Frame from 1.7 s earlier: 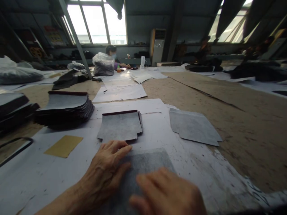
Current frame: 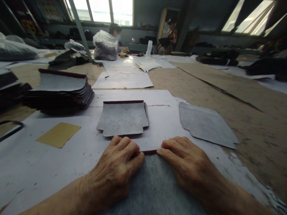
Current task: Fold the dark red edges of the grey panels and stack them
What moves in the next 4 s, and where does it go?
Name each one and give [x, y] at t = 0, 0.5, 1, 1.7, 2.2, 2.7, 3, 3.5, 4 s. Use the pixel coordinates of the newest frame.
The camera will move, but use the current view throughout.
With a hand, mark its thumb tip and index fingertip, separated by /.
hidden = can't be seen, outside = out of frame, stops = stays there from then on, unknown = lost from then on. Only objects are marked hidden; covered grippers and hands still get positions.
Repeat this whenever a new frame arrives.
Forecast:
grey panel with dark red edge: [152, 184] [145, 185] [142, 184] [138, 182] [140, 180] [141, 176] [140, 173] [140, 172] [142, 176]
left hand: [135, 158]/[147, 158] [133, 158]/[144, 161] [116, 156]/[133, 153] [125, 162]/[130, 164] [109, 157]/[124, 152] [105, 180]/[120, 167] [103, 177]/[118, 166] [102, 178]/[118, 164] [97, 163]/[111, 150]
right hand: [168, 153]/[157, 155] [154, 160]/[144, 161] [154, 160]/[142, 153] [143, 166]/[131, 156] [142, 162]/[127, 153] [140, 164]/[121, 155] [137, 160]/[120, 155] stops

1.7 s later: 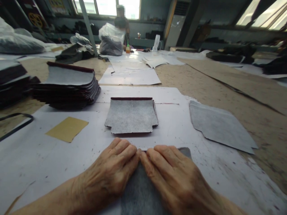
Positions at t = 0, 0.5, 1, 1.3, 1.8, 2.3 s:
grey panel with dark red edge: [150, 184] [152, 182] [153, 178] [152, 175] [152, 174] [154, 178]
left hand: [136, 162]/[140, 164] [118, 156]/[134, 152] [115, 180]/[130, 166] [114, 176]/[128, 166] [112, 177]/[128, 164] [106, 162]/[122, 149]
right hand: [157, 169]/[142, 156] [153, 163]/[137, 153] [150, 164]/[131, 154] [148, 161]/[130, 154] stops

